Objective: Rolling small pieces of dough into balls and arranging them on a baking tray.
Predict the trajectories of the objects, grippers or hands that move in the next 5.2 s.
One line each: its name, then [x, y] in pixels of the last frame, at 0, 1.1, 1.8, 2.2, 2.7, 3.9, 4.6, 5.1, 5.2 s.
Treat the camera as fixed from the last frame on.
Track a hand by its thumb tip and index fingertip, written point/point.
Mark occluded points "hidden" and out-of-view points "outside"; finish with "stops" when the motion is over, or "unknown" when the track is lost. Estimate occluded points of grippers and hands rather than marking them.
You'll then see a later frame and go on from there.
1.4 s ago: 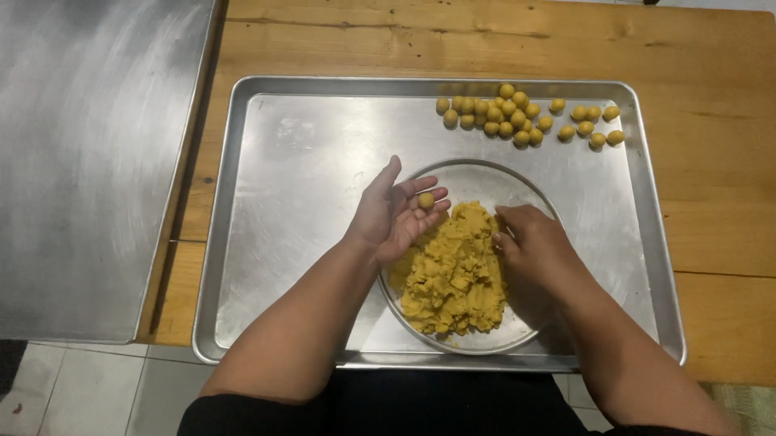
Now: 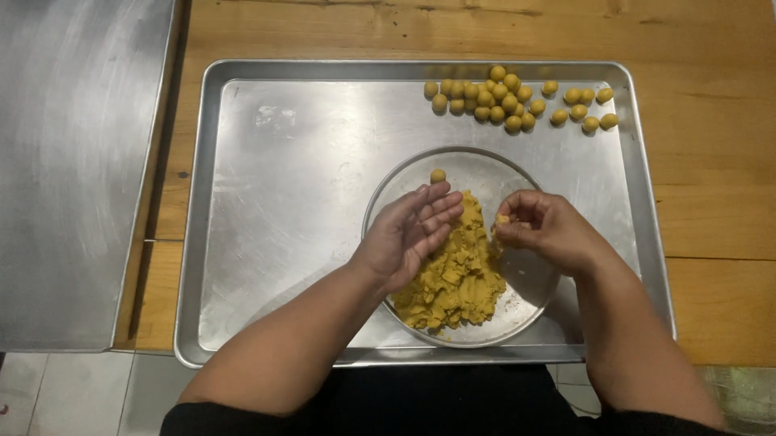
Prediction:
small yellow dough ball: [502, 220] [437, 252] hidden hidden hidden hidden hidden hidden hidden
left hand: [426, 184]/[446, 185] [426, 200]/[483, 210] [398, 198]/[489, 216] [406, 343]/[431, 209] [408, 210]/[482, 209] [391, 198]/[496, 198] [403, 199]/[491, 215] [392, 195]/[494, 217] [391, 202]/[498, 218]
right hand: [494, 234]/[498, 219] [447, 262]/[447, 249] [396, 349]/[389, 235] [416, 334]/[430, 214] [401, 366]/[400, 256] [445, 261]/[487, 159] [406, 346]/[427, 228] [413, 334]/[436, 220] [442, 280]/[481, 179]

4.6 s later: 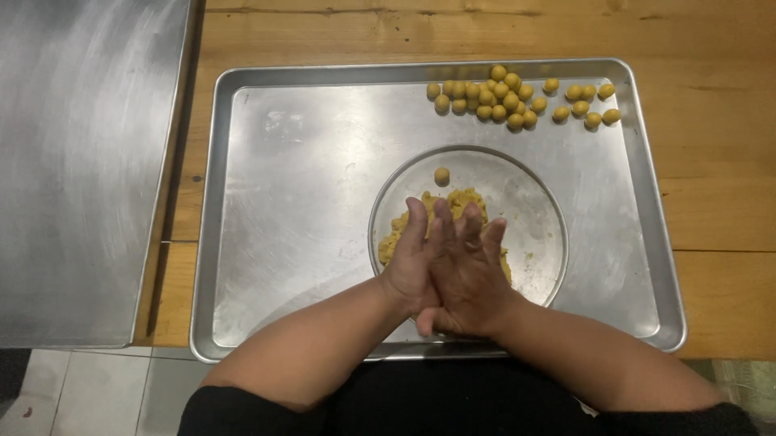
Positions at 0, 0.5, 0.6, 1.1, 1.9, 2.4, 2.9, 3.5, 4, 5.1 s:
small yellow dough ball: hidden hidden hidden hidden [442, 233] [420, 176] stops
left hand: [408, 194]/[494, 208] [398, 191]/[497, 210] [397, 197]/[501, 211] [401, 199]/[495, 225] [442, 206]/[468, 212] [414, 186]/[414, 162] [396, 184]/[392, 153] [407, 185]/[401, 163] [431, 193]/[463, 178] [422, 201]/[506, 224]
right hand: [414, 338]/[432, 222] [421, 327]/[441, 215] [448, 274]/[485, 174] [452, 256]/[490, 166] [493, 222]/[488, 225] [484, 240]/[484, 234] [488, 229]/[483, 196] [476, 232]/[473, 213] [493, 247]/[472, 231] [437, 261]/[471, 159]

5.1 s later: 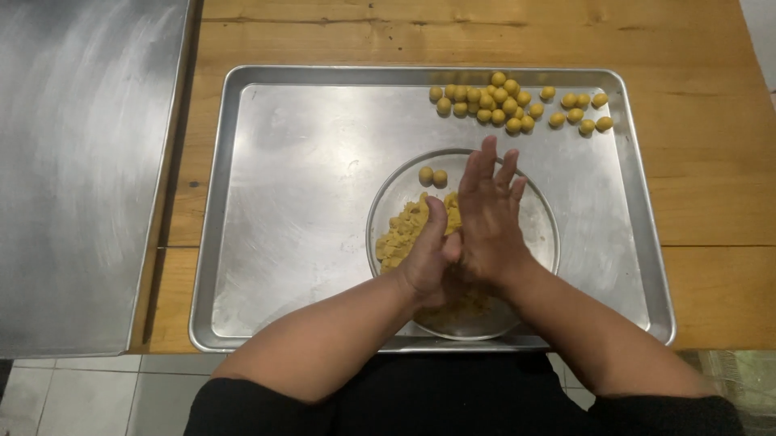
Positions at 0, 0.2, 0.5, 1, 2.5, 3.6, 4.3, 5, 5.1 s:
small yellow dough ball: hidden hidden hidden [450, 252] [423, 221] hidden hidden hidden hidden
left hand: [425, 195]/[505, 219] [405, 187]/[485, 198] [412, 327]/[446, 190] [406, 188]/[497, 210] [369, 164]/[448, 161] [400, 194]/[488, 196] [408, 197]/[488, 199] [406, 189]/[502, 201] [416, 192]/[513, 212]
right hand: [437, 252]/[473, 155] [417, 341]/[420, 230] [430, 299]/[461, 188] [454, 263]/[448, 233] [473, 275]/[449, 264] [463, 251]/[506, 150] [406, 339]/[437, 225] [453, 239]/[503, 147] [421, 270]/[467, 164]

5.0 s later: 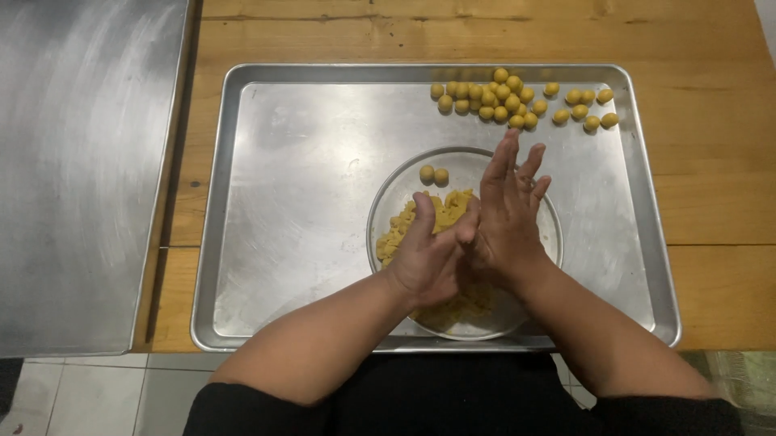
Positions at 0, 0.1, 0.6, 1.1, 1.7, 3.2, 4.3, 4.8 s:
small yellow dough ball: hidden hidden hidden [452, 237] [443, 160] [451, 163] stops
small yellow dough ball: hidden hidden hidden hidden hidden hidden [483, 228] [441, 244]
left hand: [405, 188]/[503, 199] [415, 190]/[514, 210] [419, 182]/[496, 190] [447, 184]/[482, 215] [453, 140]/[442, 149] [413, 166]/[408, 155] [441, 192]/[456, 162] [415, 186]/[488, 189]
right hand: [453, 238]/[504, 144] [421, 270]/[467, 162] [419, 279]/[445, 173] [492, 208]/[486, 209] [485, 242]/[481, 234] [501, 247]/[502, 247] [497, 231]/[488, 216] [475, 274]/[452, 256]

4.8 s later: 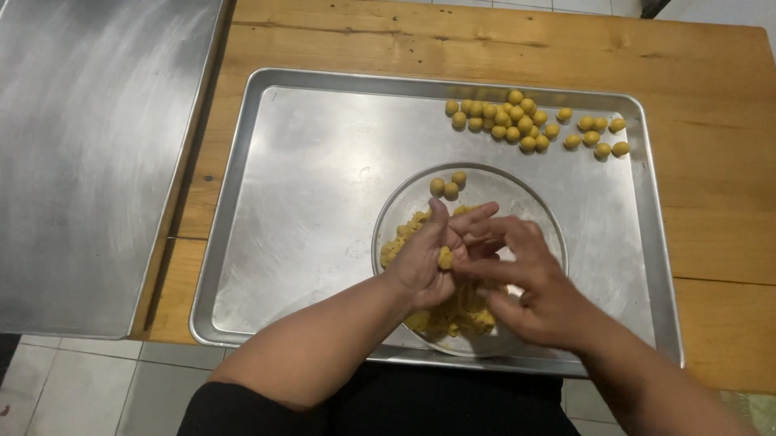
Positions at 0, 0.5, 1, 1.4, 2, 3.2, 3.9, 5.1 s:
small yellow dough ball: [445, 257] [461, 262] [479, 268] hidden hidden hidden hidden [466, 243]
left hand: [424, 197]/[495, 206] [422, 179]/[514, 197] [418, 185]/[527, 201] [432, 191]/[523, 219] [440, 187]/[540, 221] [429, 194]/[511, 215] [433, 189]/[523, 209] [469, 185]/[499, 223]
right hand: [477, 288]/[455, 268] [460, 341]/[467, 220] [458, 252]/[499, 186] [446, 329]/[474, 212] [468, 274]/[520, 167] [458, 282]/[476, 184] [445, 327]/[469, 215] [492, 240]/[500, 185]

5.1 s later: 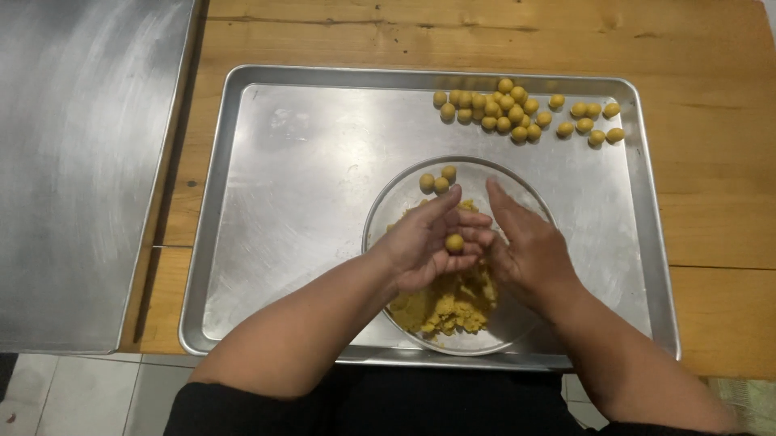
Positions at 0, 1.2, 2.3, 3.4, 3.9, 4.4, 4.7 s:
small yellow dough ball: [455, 243] hidden [418, 190] stops
left hand: [456, 183]/[490, 220] [405, 147]/[417, 151] [458, 194]/[478, 192] [412, 191]/[509, 204] [443, 191]/[526, 212] [444, 196]/[518, 182] [406, 204]/[500, 207]
right hand: [482, 239]/[490, 181] [499, 239]/[488, 222] [494, 243]/[477, 233] [455, 261]/[480, 165] [436, 298]/[489, 173] [429, 325]/[468, 199] [476, 271]/[513, 168]

